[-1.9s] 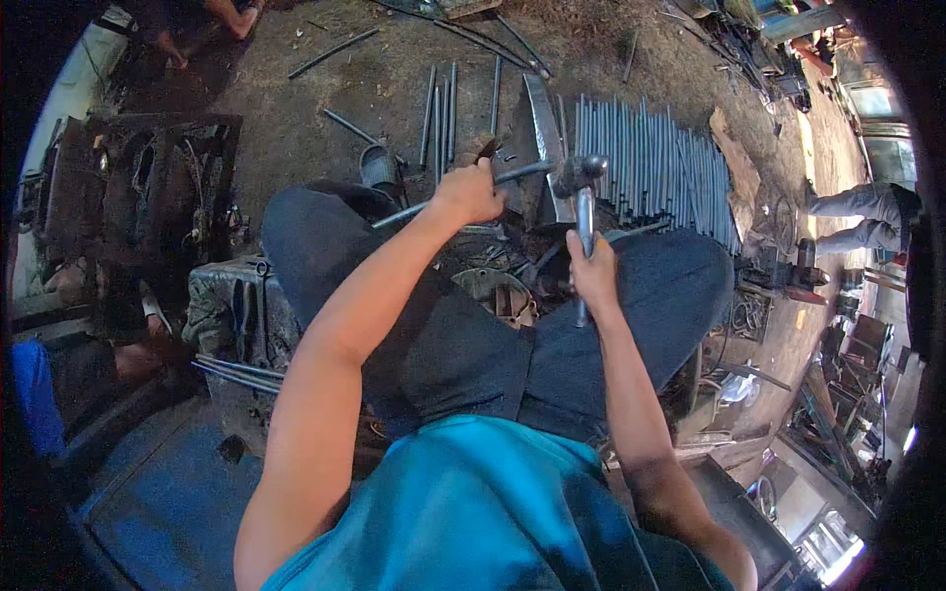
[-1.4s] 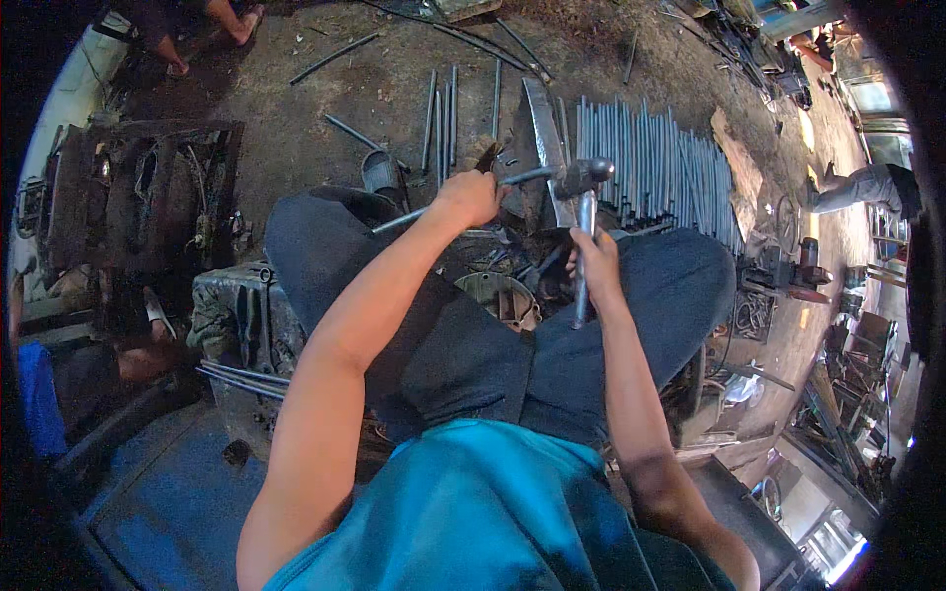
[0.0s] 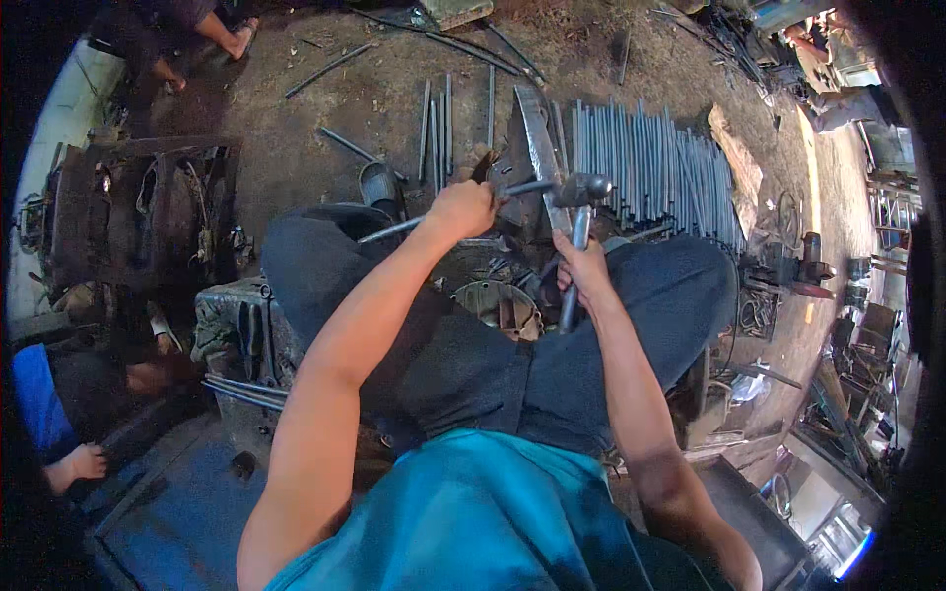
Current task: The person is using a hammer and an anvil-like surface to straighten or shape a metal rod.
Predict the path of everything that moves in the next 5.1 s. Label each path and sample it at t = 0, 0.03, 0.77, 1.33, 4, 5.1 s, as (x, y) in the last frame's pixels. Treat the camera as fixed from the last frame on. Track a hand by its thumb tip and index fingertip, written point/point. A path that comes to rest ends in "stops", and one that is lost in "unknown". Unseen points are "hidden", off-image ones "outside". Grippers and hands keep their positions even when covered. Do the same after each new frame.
ball-peen hammer with steel handle: (581, 230) (581, 231) (611, 207) (742, 143) (810, 125) (585, 234)
left hand: (496, 201)/(482, 196) (497, 202)/(482, 198) (509, 203)/(484, 208) (477, 205)/(477, 203) (507, 207)/(488, 210) (483, 208)/(477, 205)
right hand: (554, 232)/(563, 247) (555, 232)/(564, 248) (581, 217)/(593, 222) (673, 116)/(668, 131) (731, 124)/(722, 126) (557, 254)/(572, 256)

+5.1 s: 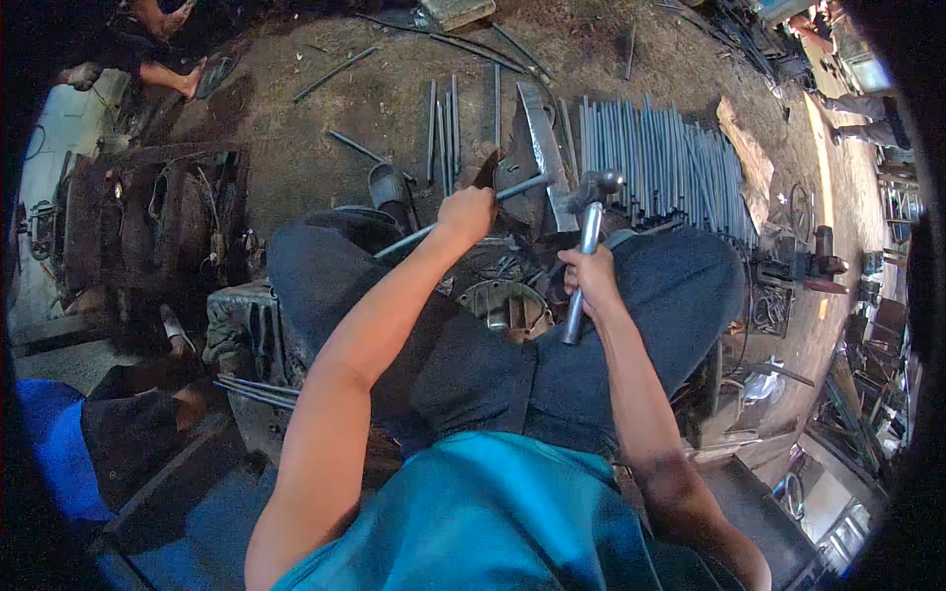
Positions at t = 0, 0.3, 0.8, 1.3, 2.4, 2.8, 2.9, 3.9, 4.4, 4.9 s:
ball-peen hammer with steel handle: (590, 232) (589, 232) (584, 230) (586, 237) (591, 235) (594, 234) (592, 238) (592, 239) (645, 164) (624, 212)
gray metal rod: (464, 213) (466, 214) (479, 217) (484, 217) (475, 211) (476, 212) (476, 212) (466, 209) (470, 212) (474, 209)
left hand: (488, 208)/(482, 206) (500, 208)/(484, 205) (515, 199)/(494, 211) (514, 205)/(492, 220) (518, 196)/(490, 215) (524, 198)/(494, 215) (522, 199)/(495, 213) (507, 205)/(497, 191) (508, 208)/(493, 202) (484, 211)/(486, 204)

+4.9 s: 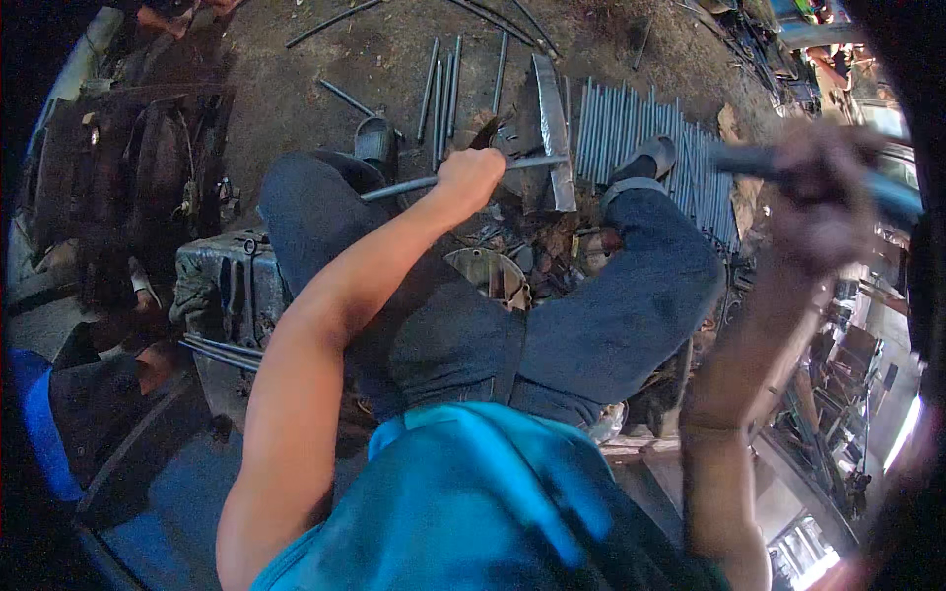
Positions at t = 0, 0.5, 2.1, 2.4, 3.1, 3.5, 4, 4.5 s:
ball-peen hammer with steel handle: (623, 197) (597, 231) hidden hidden (582, 221) (596, 227) (589, 222) (578, 224)
left hand: (474, 177)/(478, 171) (477, 175)/(478, 168) (504, 175)/(495, 165) (496, 175)/(487, 165) (496, 170)/(488, 159) stops

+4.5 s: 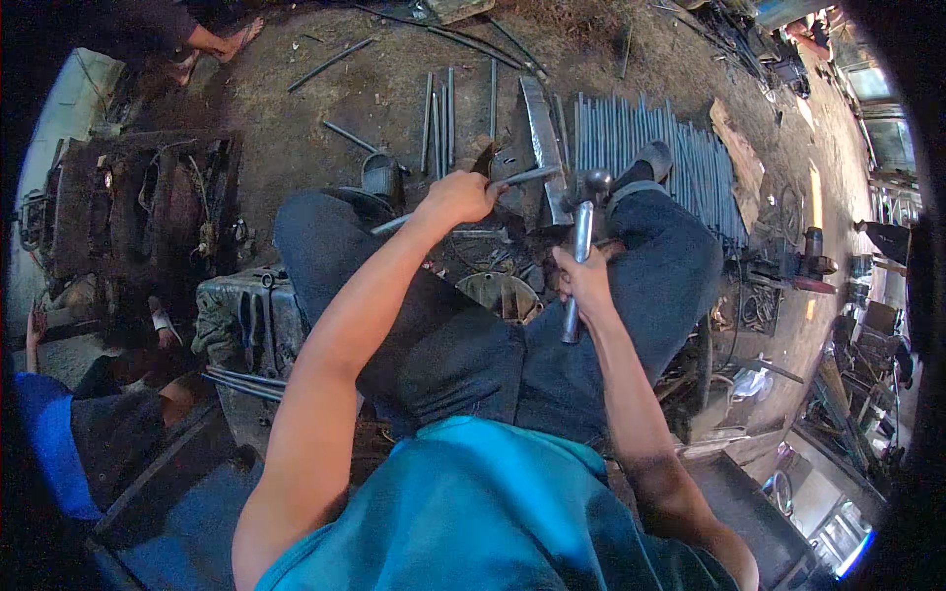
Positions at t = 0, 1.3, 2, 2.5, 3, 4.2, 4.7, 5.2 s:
ball-peen hammer with steel handle: (582, 236) (629, 208) (584, 232) (666, 160) (798, 109) (588, 244) (593, 234) (743, 100)
left hand: (501, 188)/(482, 193) (473, 199)/(471, 196) (480, 195)/(477, 185) (497, 195)/(480, 198) (502, 195)/(486, 198) (502, 185)/(482, 189) (494, 186)/(487, 177) (474, 196)/(472, 190)
right hand: (554, 255)/(570, 258) (605, 215)/(615, 223) (556, 253)/(570, 258) (632, 184)/(649, 180) (723, 150)/(710, 139) (565, 273)/(579, 268) (567, 262)/(584, 258) (701, 121)/(709, 128)

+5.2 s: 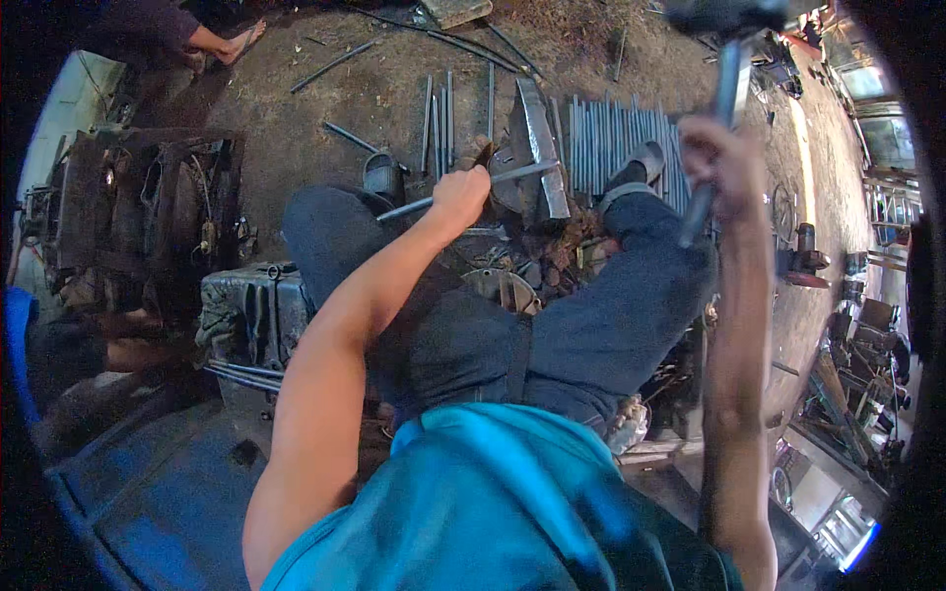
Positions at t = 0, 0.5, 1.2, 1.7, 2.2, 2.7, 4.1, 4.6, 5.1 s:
ball-peen hammer with steel handle: (727, 96) (637, 182) (588, 223) (584, 229) (637, 164) hidden (581, 227) (582, 230) (742, 115)
left hand: (474, 190)/(472, 185) (481, 188)/(479, 183) (486, 188)/(475, 178) (477, 185)/(474, 178) (486, 185)/(471, 191) (476, 183)/(457, 197) (485, 201)/(472, 183) (486, 190)/(470, 189) (466, 196)/(464, 188)
right hand: (688, 116)/(696, 122) (594, 198)/(604, 191) (565, 243)/(578, 240) (557, 257)/(570, 254) (607, 198)/(623, 190) unknown

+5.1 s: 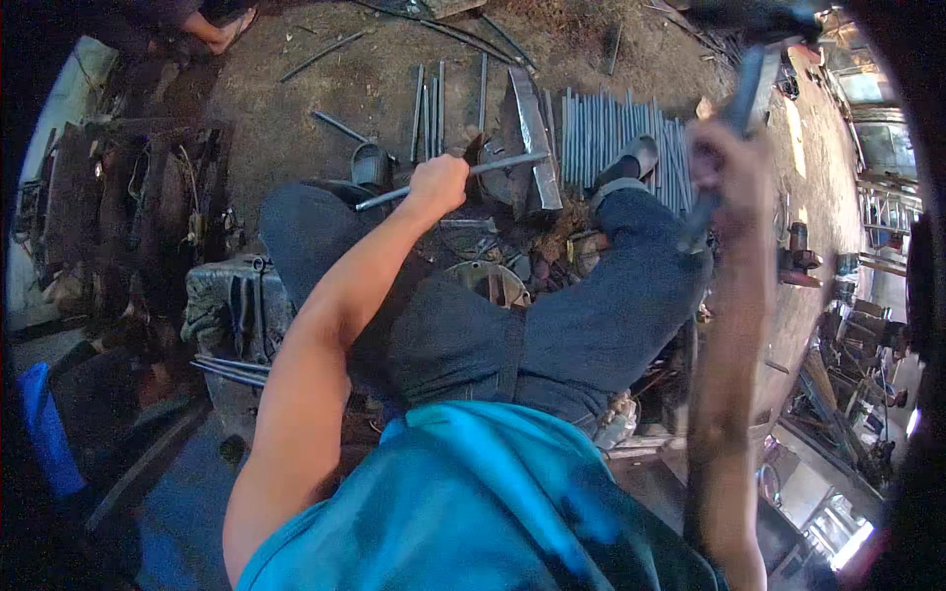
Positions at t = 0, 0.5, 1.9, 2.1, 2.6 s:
ball-peen hammer with steel handle: (739, 111) (586, 183) (582, 223) (574, 222) (629, 170)
right hand: (695, 125)/(706, 125) (584, 184)/(588, 186) (554, 252)/(570, 249) (550, 253)/(563, 248) (595, 201)/(611, 196)

